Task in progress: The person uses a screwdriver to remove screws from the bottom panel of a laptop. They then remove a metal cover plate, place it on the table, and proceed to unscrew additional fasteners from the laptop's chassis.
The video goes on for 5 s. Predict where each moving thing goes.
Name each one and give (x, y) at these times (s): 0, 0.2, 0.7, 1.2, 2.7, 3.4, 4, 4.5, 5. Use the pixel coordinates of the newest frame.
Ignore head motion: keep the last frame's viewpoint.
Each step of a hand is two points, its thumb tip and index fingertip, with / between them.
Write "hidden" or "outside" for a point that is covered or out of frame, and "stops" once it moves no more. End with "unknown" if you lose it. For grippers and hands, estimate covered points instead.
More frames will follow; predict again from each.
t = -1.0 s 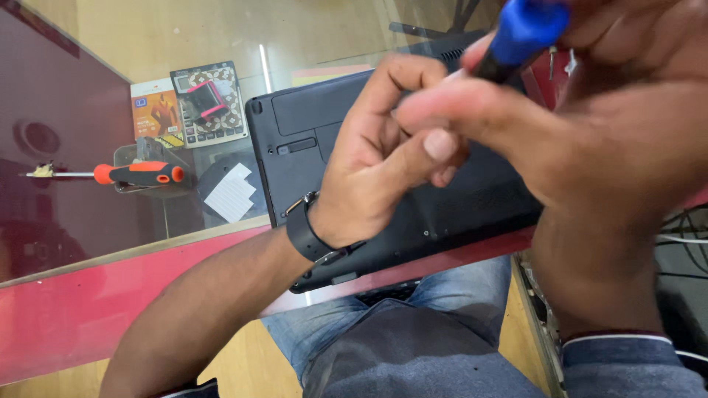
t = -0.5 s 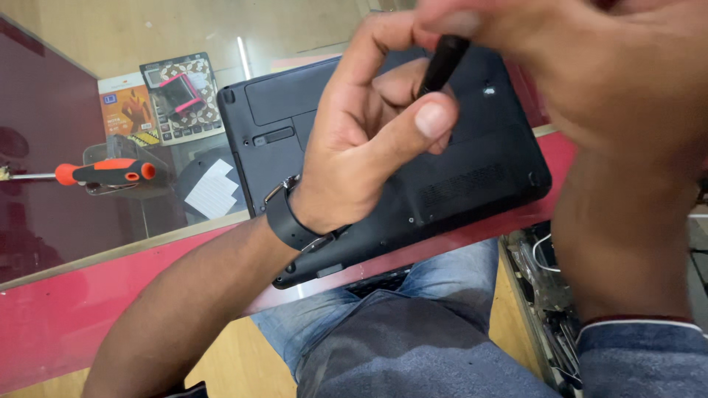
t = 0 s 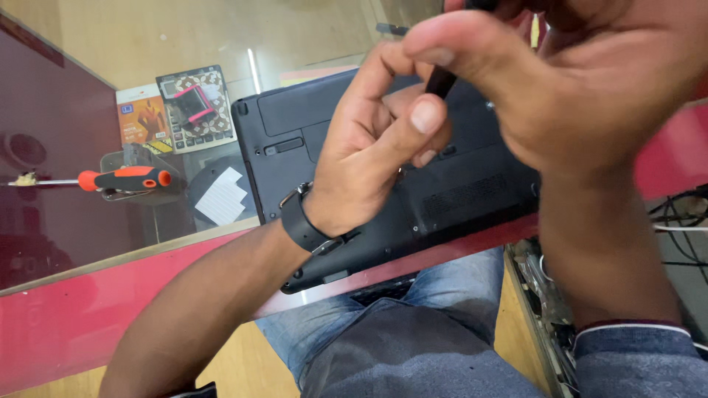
black screwdriver with blue cap: (439, 84) (431, 77) (432, 80) (436, 96) (666, 133) outside outside outside outside
left hand: (428, 108)/(430, 82) (408, 92)/(432, 97) (431, 113)/(434, 70) (428, 125)/(414, 127) (224, 171)/(234, 164) (472, 190)/(483, 183) (498, 151)/(487, 141) (509, 90)/(499, 84) (522, 117)/(505, 94)
right hand: outside outside (434, 8)/outside (487, 40)/outside (698, 126)/(657, 124) outside outside outside outside

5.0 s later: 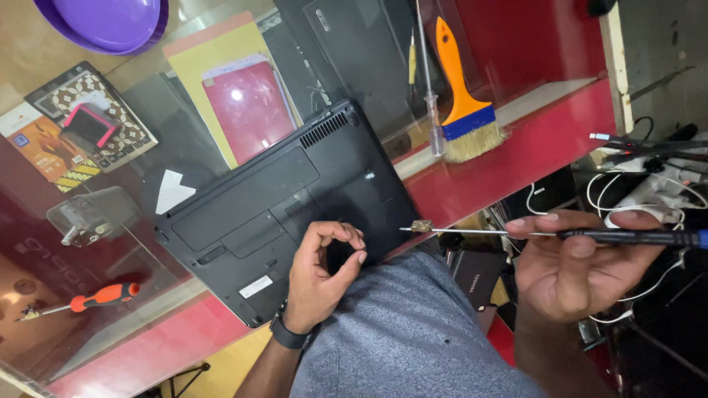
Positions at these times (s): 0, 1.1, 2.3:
black screwdriver with blue cap: (564, 234) (537, 307) (422, 314)
left hand: (363, 251)/(347, 241) (377, 306)/(364, 293) (302, 330)/(302, 318)
right hand: (583, 235)/(621, 218) (554, 313)/(585, 291) (435, 328)/(462, 296)

